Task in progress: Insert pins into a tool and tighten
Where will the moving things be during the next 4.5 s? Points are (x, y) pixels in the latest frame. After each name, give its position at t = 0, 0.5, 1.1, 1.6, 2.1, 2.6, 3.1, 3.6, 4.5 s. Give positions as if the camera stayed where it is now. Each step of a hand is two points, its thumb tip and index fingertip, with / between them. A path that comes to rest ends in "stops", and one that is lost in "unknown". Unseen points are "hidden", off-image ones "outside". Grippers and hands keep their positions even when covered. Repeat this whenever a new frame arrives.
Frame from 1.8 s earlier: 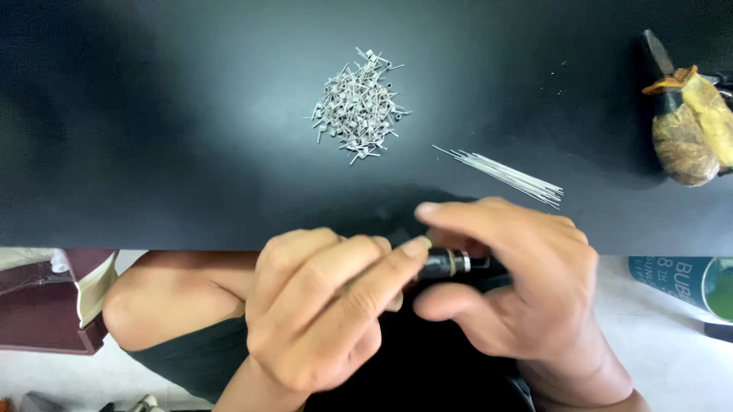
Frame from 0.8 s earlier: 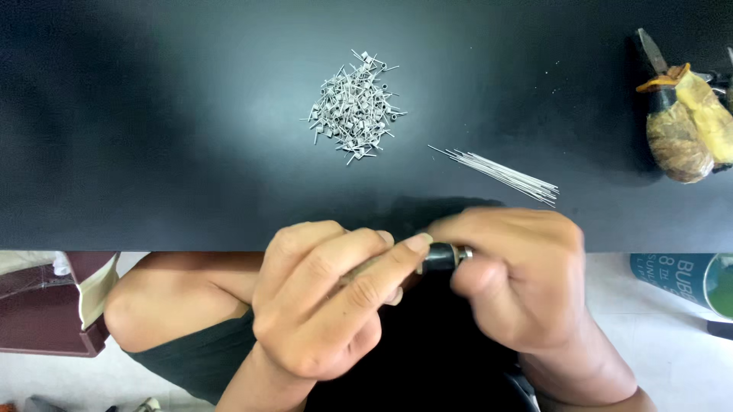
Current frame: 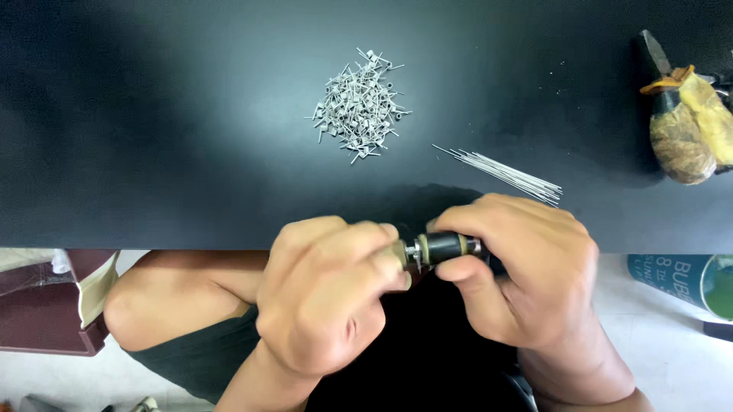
wooden-handled tool with metal rod: (395, 253) (364, 229) (333, 224) (382, 289) (383, 306) (388, 278) (383, 269) (389, 272) (363, 272)
black cylindrical winding tool: (447, 246) (490, 202) (532, 196) (515, 284) (507, 253) (500, 224) (439, 265) (434, 268) (445, 259)
thin metal pin: (417, 255) (392, 214) hidden hidden hidden hidden hidden hidden hidden
thin metal pin: hidden hidden hidden (435, 292) (413, 327) (421, 206) (406, 217) (421, 331) hidden
left hand: (390, 244)/(392, 264) (373, 239)/(361, 208) (321, 219)/(340, 190) (384, 297)/(427, 241) (386, 319)/(438, 260) (362, 258)/(414, 245) (374, 264)/(404, 245) (392, 272)/(381, 281) (394, 248)/(416, 238)
right hand: (451, 264)/(434, 239) (474, 202)/(475, 193) (495, 156)/(499, 172) (431, 279)/(444, 287) (416, 313)/(420, 310) (471, 247)/(474, 200) (463, 278)/(435, 283) (444, 235)/(445, 251) (416, 310)/(437, 219)

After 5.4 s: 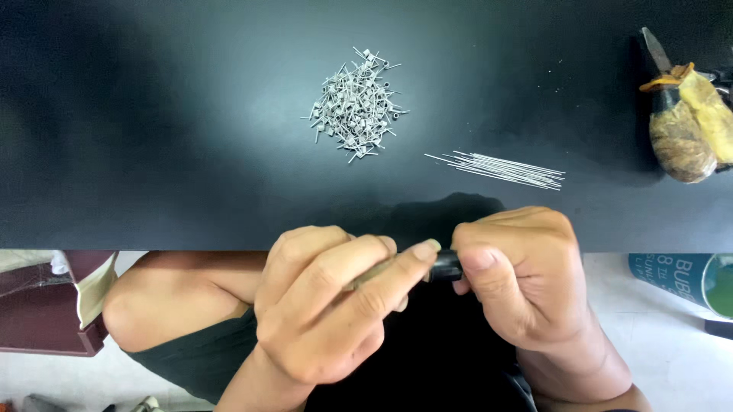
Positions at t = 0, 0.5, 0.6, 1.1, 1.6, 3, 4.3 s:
wooden-handled tool with metal rod: (372, 275) (382, 259) (390, 254) (320, 176) (354, 258) (375, 261) (370, 293)
black cylindrical winding tool: (447, 265) (444, 258) (445, 246) (491, 228) (532, 211) (477, 253) (447, 281)
thin metal pin: hidden hidden hidden hidden (462, 194) (400, 198) hidden
left hand: (403, 256)/(428, 250) (371, 277)/(370, 321) (385, 254)/(355, 297) (342, 181)/(320, 178) (350, 260)/(379, 211) (355, 250)/(396, 229) (395, 266)/(430, 261)
right hand: (475, 248)/(478, 297) (463, 256)/(445, 281) (442, 249)/(419, 237) (476, 168)/(504, 132) (491, 181)/(481, 202) (442, 260)/(453, 236) (479, 273)/(501, 303)

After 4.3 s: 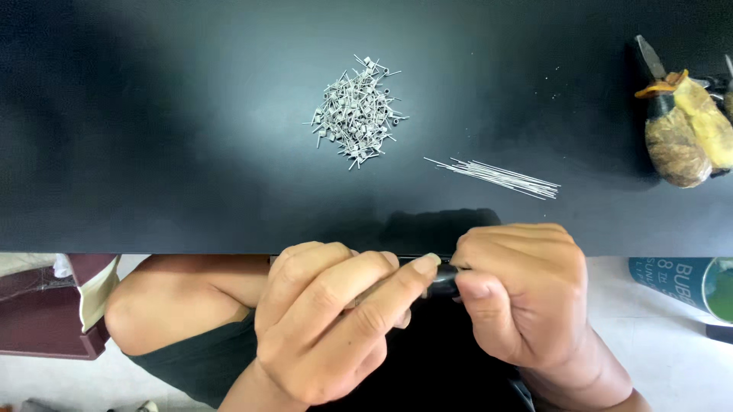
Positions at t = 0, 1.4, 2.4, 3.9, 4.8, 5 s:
wooden-handled tool with metal rod: (369, 293) (384, 268) (360, 207) (374, 313) (369, 260) (374, 262)
black cylindrical winding tool: (444, 282) (436, 263) (502, 194) (491, 310) (455, 250) (441, 253)
thin metal pin: hidden (407, 251) (372, 190) hidden hidden hidden
thin metal pin: hidden hidden hidden (405, 329) (385, 196) (388, 200)
left hand: (393, 267)/(427, 262) (382, 260)/(376, 281) (375, 205)/(360, 195) (370, 324)/(421, 259) (355, 249)/(388, 227) (364, 261)/(393, 227)
right hand: (475, 273)/(497, 304) (446, 277)/(436, 242) (477, 196)/(488, 182) (428, 309)/(416, 324) (432, 264)/(442, 235) (433, 233)/(426, 231)

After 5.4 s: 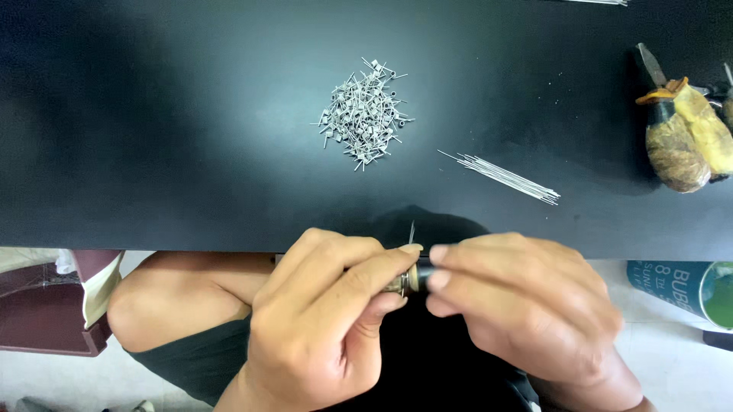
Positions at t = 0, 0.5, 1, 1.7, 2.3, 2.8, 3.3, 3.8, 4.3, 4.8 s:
wooden-handled tool with metal rod: (393, 283) (379, 299) (367, 294) (368, 280) (361, 267) (366, 231) (323, 176) (347, 250) (379, 309) (380, 309)
black cylindrical winding tool: (427, 276) (454, 280) (442, 268) (448, 266) (444, 260) (453, 215) (524, 191) (539, 204) (523, 243) (503, 293)
thin metal pin: (412, 235) (407, 242) (402, 250) hidden hidden (395, 219) hidden hidden hidden hidden
left hand: (389, 289)/(410, 253) (396, 251)/(435, 271) (391, 256)/(419, 264) (403, 262)/(423, 249) (381, 244)/(414, 233) (375, 244)/(360, 210) (341, 177)/(324, 178) (342, 258)/(369, 207) (381, 319)/(427, 252) (382, 323)/(429, 262)
right hand: (429, 276)/(431, 278) (475, 298)/(475, 296) (463, 276)/(466, 285) (438, 314)/(430, 213) (423, 261)/(435, 244) (447, 216)/(419, 185) (489, 152)/(489, 168) (494, 162)/(485, 183) (418, 305)/(412, 320) (421, 301)/(411, 314)

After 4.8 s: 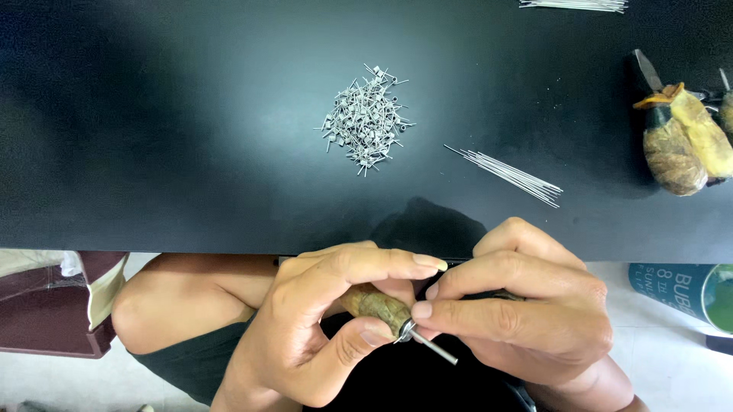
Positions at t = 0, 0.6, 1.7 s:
wooden-handled tool with metal rod: (384, 310) (376, 264) (374, 301)
black cylindrical winding tool: (504, 295) (452, 261) (452, 280)
thin metal pin: (411, 326) (401, 204) hidden
left hand: (386, 323)/(431, 264) (364, 252)/(395, 235) (395, 261)/(433, 270)
right hand: (424, 302)/(413, 315) (435, 255)/(435, 246) (474, 282)/(496, 303)

